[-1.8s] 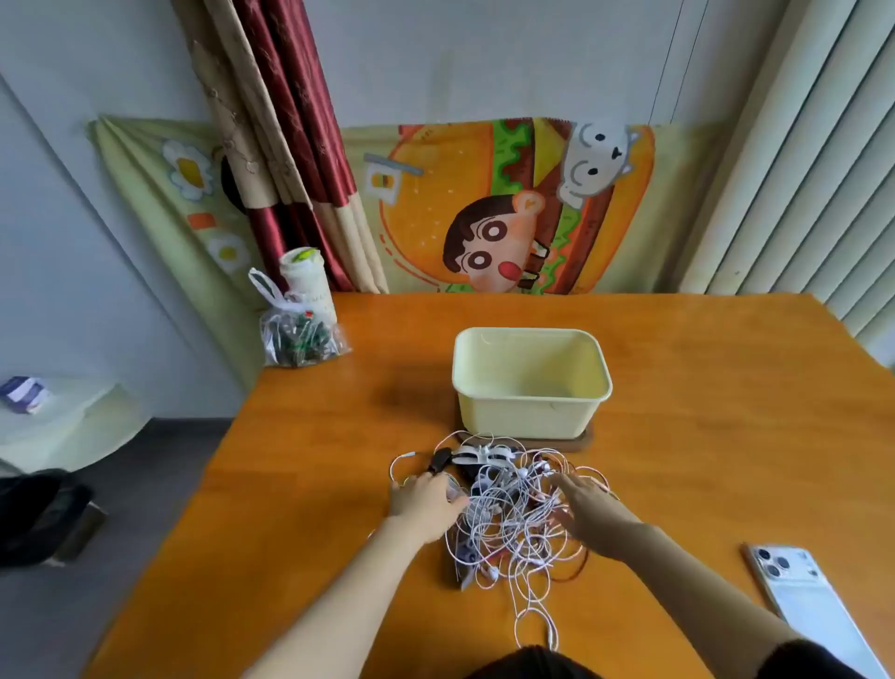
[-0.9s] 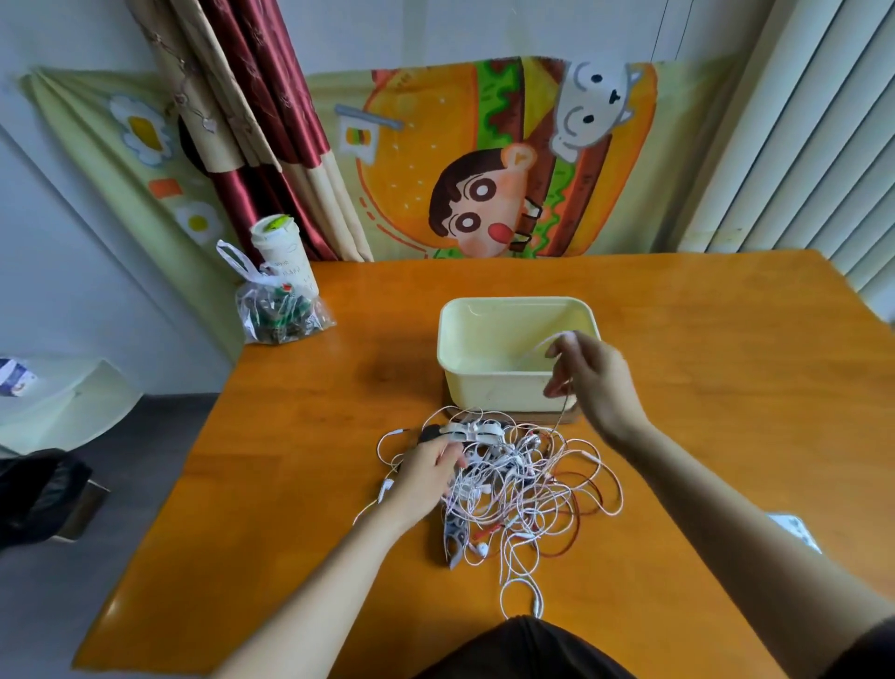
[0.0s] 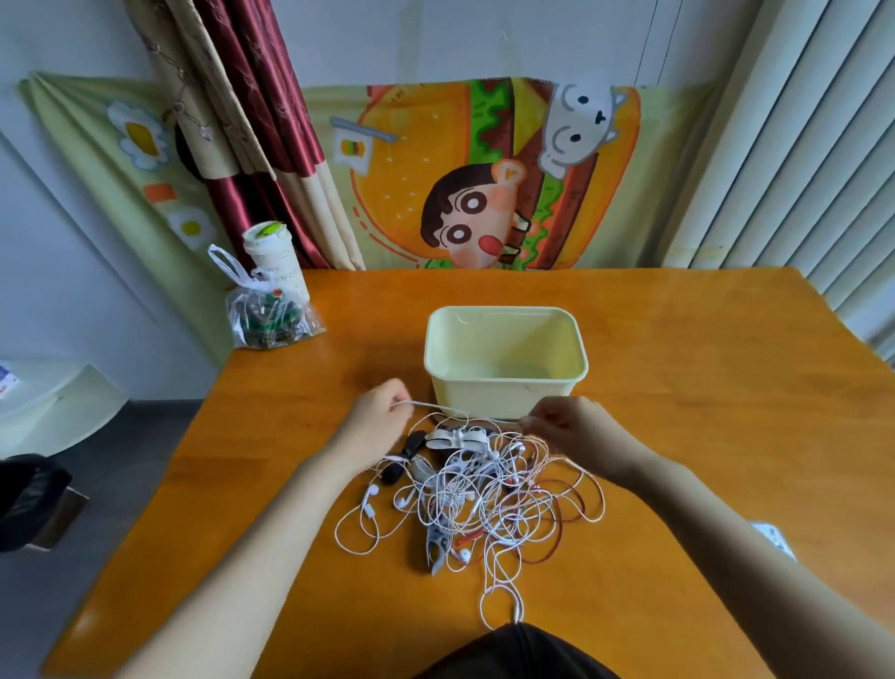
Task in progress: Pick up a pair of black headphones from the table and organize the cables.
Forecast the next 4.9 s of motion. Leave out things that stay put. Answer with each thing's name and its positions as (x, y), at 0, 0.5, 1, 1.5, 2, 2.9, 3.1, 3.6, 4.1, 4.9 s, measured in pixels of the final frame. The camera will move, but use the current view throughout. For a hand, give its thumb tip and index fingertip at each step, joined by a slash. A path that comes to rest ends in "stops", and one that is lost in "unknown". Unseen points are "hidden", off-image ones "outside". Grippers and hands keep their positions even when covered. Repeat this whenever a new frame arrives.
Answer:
white wired earphones: (445, 434) (426, 469) (388, 486) (394, 472) (361, 466) (346, 454) (323, 471) (323, 486) (337, 465) (330, 517)
left hand: (409, 397)/(411, 413) (449, 419)/(469, 420) (295, 489)/(307, 482) (415, 432)/(440, 447) (284, 454)/(283, 476) (284, 397)/(310, 408) (287, 417)/(310, 428) (343, 435)/(333, 438) (330, 431)/(321, 451) (280, 511)/(286, 489)
right hand: (517, 420)/(524, 435) (449, 418)/(455, 427) (511, 437)/(521, 450) (428, 420)/(439, 438) (460, 470)/(471, 482) (452, 448)/(453, 470) (440, 423)/(438, 443) (346, 450)/(351, 465) (391, 442)/(398, 464) (439, 447)/(446, 462)

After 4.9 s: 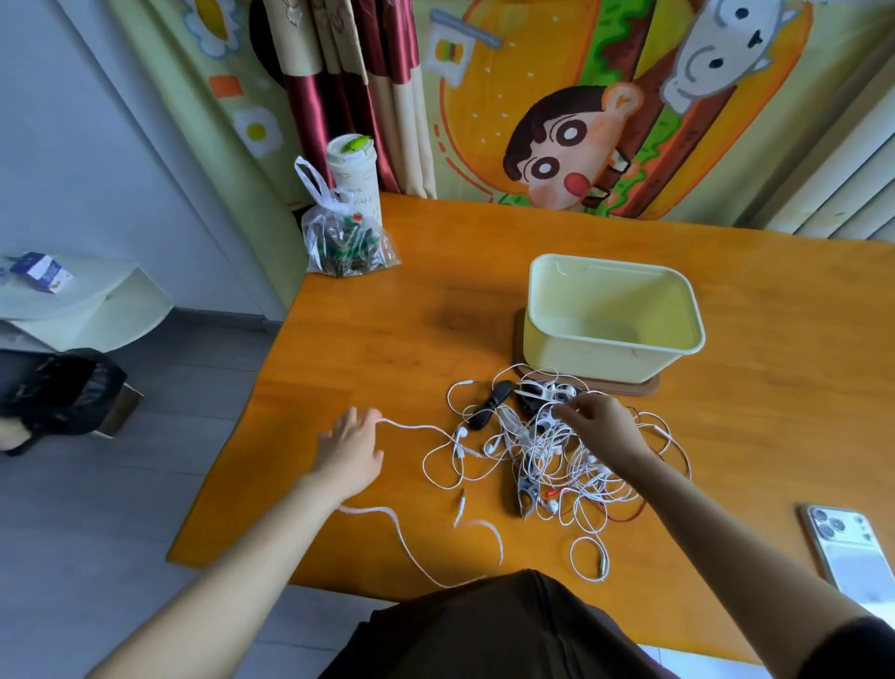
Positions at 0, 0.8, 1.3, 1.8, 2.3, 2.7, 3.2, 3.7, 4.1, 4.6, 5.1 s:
white wired earphones: (436, 459) (446, 470) (462, 463) (471, 459) (485, 470) (488, 466) (488, 466) (540, 432) (556, 427) stops
black cable winder: (491, 405) (491, 405) (491, 405) (491, 405) (495, 396) (492, 400) (518, 393) (573, 408) stops
left hand: (380, 445)/(383, 425) (356, 489)/(369, 492) (517, 452)/(515, 471) (554, 492)/(560, 504) (489, 404)/(479, 397) (486, 412)/(476, 413) (520, 405)/(509, 397) (571, 406)/(581, 404) (571, 412)/(579, 405) (570, 419)/(580, 403) (578, 400)/(586, 410)
right hand: (553, 406)/(556, 421) (529, 422)/(530, 436) (525, 444)/(525, 448) (575, 399)/(567, 404) (572, 422)/(561, 424) (562, 438)/(563, 437) (574, 412)/(566, 412) (579, 391)/(576, 391) (581, 403)/(587, 405) (578, 412)/(597, 405) (572, 412)/(583, 425)

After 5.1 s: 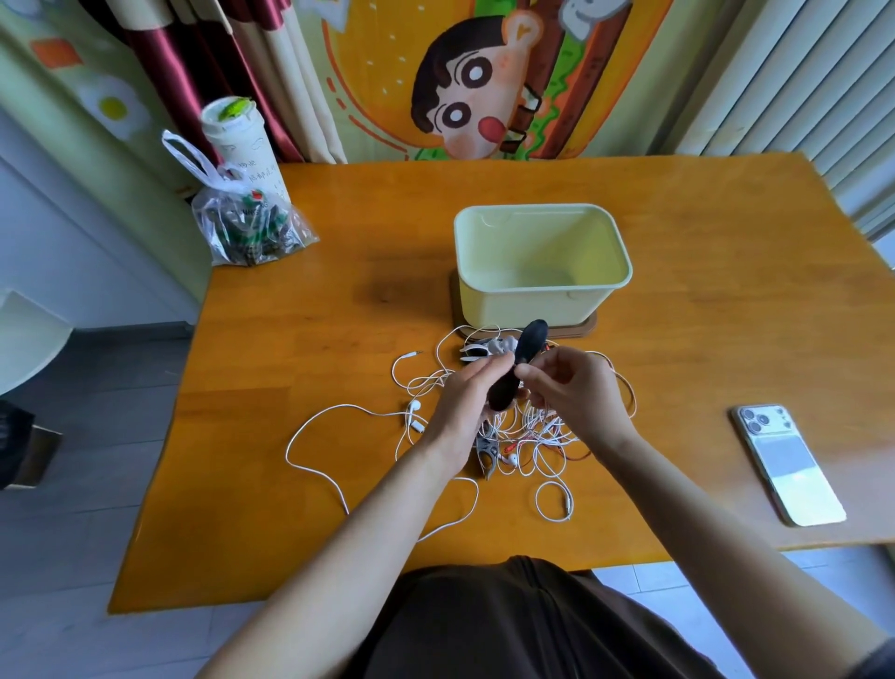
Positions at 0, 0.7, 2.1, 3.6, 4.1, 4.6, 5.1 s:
white wired earphones: (498, 392) (486, 389) (527, 388) (497, 359) (512, 396) (506, 385) (508, 383)
black cable winder: (517, 364) (488, 373) (550, 377) (499, 334) (523, 406) (516, 388) (512, 382)
left hand: (517, 355)/(528, 362) (482, 363)/(497, 363) (535, 386)/(531, 382) (490, 329)/(497, 331) (524, 410)/(515, 411) (511, 385)/(509, 393) (511, 384)/(508, 371)
right hand: (514, 368)/(527, 379) (497, 378)/(498, 388) (565, 368)/(555, 381) (520, 380)/(517, 389) (536, 364)/(552, 379) (547, 342)/(561, 366) (548, 339)/(560, 362)

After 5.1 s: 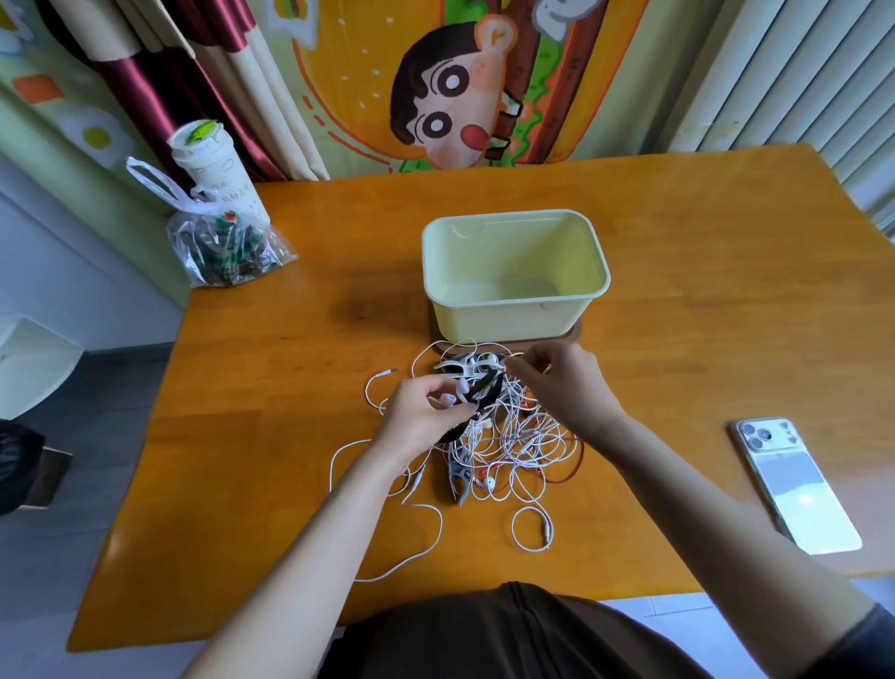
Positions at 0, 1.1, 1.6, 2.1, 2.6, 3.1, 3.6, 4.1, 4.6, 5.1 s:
white wired earphones: (470, 405) (483, 429) (464, 419) (449, 395) (467, 375) (470, 438) (459, 409) (466, 376) (490, 408) (463, 427)
black cable winder: (471, 405) (483, 441) (463, 425) (449, 394) (467, 355) (472, 449) (462, 411) (472, 360) (490, 416) (468, 432)
left hand: (474, 405)/(472, 392) (492, 445)/(493, 423) (467, 426)/(464, 408) (452, 387)/(446, 389) (465, 350)/(467, 354) (483, 453)/(484, 435) (467, 406)/(461, 406) (470, 359)/(470, 362) (497, 407)/(495, 405) (467, 433)/(464, 422)
right hand: (510, 357)/(524, 381) (508, 405)/(506, 414) (498, 384)/(505, 404) (478, 401)/(480, 416) (479, 412)/(468, 428) (503, 409)/(508, 413) (489, 400)/(493, 408) (473, 415)/(467, 421) (501, 422)/(506, 434) (506, 402)/(510, 413)

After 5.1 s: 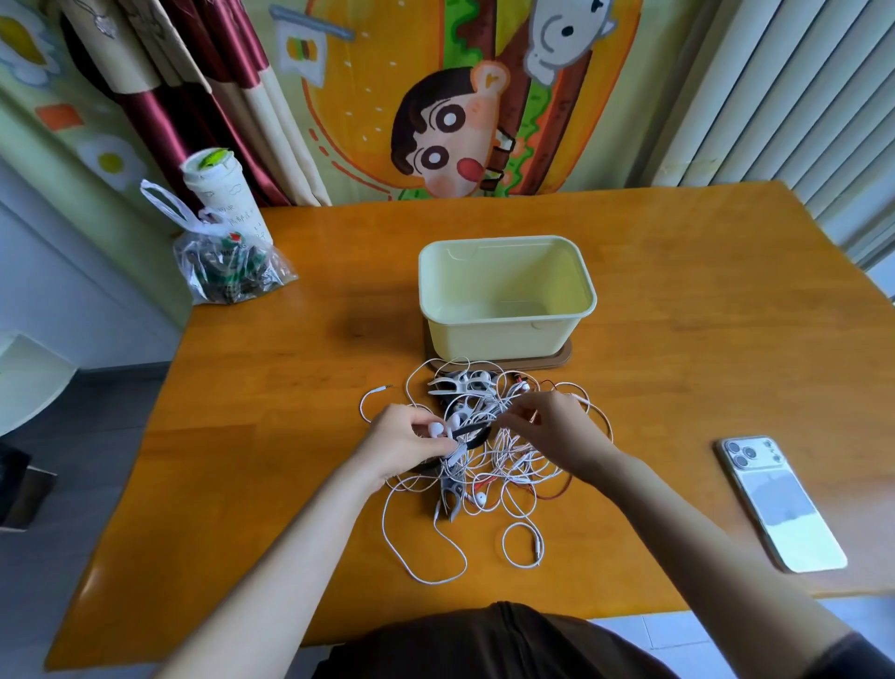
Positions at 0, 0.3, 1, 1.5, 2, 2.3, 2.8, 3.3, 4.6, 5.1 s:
white wired earphones: (454, 438) (456, 436) (455, 399) (484, 428) (461, 432) (468, 430) (457, 416) (482, 395) (475, 437) (460, 395)
black cable winder: (460, 444) (462, 439) (458, 396) (482, 440) (464, 434) (469, 431) (458, 418) (483, 399) (476, 441) (459, 389)
left hand: (458, 444)/(456, 434) (461, 438)/(459, 425) (453, 392)/(454, 398) (487, 431)/(486, 423) (466, 430)/(458, 423) (471, 429)/(465, 413) (461, 407)/(452, 405) (482, 396)/(484, 400) (478, 436)/(470, 418) (458, 387)/(458, 396)
right hand: (497, 414)/(500, 426) (499, 404)/(507, 418) (467, 436)/(461, 439) (507, 421)/(506, 436) (489, 415)/(493, 424) (518, 384)/(522, 402) (491, 406)/(492, 418) (488, 435)/(484, 449) (516, 400)/(518, 401) (472, 443)/(459, 427)

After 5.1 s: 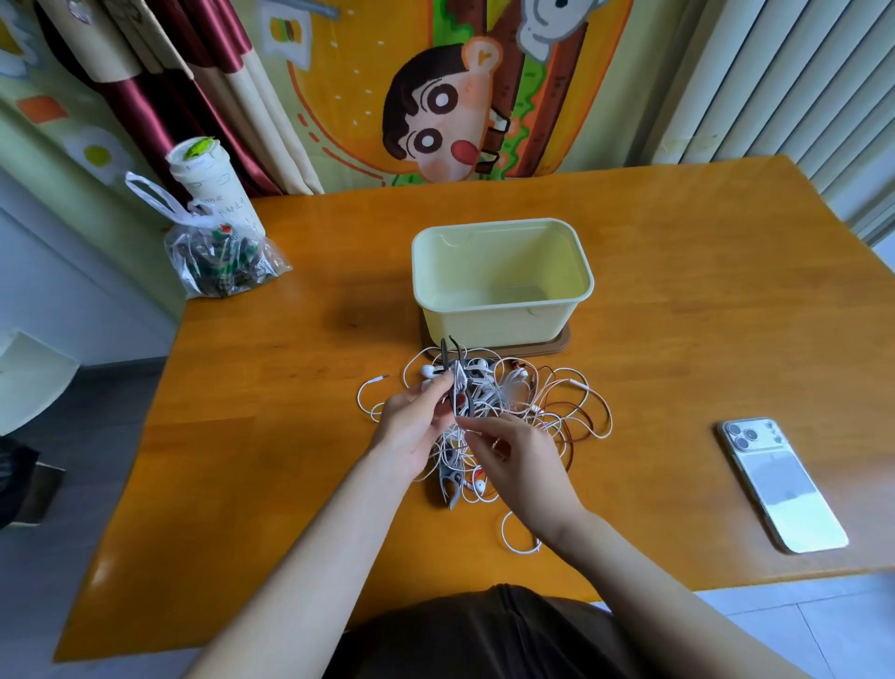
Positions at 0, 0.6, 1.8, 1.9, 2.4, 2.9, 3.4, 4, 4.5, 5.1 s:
white wired earphones: (454, 384) (485, 425) (448, 393) (447, 388) (456, 381) (458, 441) (464, 434) (459, 387) (476, 444) (451, 408)
black cable winder: (454, 378) (482, 437) (448, 391) (445, 382) (458, 379) (459, 443) (468, 431) (456, 383) (474, 450) (451, 405)
left hand: (453, 376)/(454, 384) (487, 427)/(487, 422) (444, 384)/(444, 393) (443, 378)/(441, 385) (456, 372)/(460, 376) (462, 442)/(460, 428) (465, 431)/(463, 418) (456, 378)/(460, 382) (477, 448)/(478, 432) (447, 398)/(441, 403)
right hand: (467, 432)/(454, 416) (501, 418)/(506, 427) (469, 426)/(460, 410) (468, 429)/(457, 415) (478, 429)/(474, 424) (497, 408)/(506, 419) (512, 383)/(525, 400) (472, 437)/(461, 426) (494, 429)/(495, 435) (469, 426)/(465, 424)

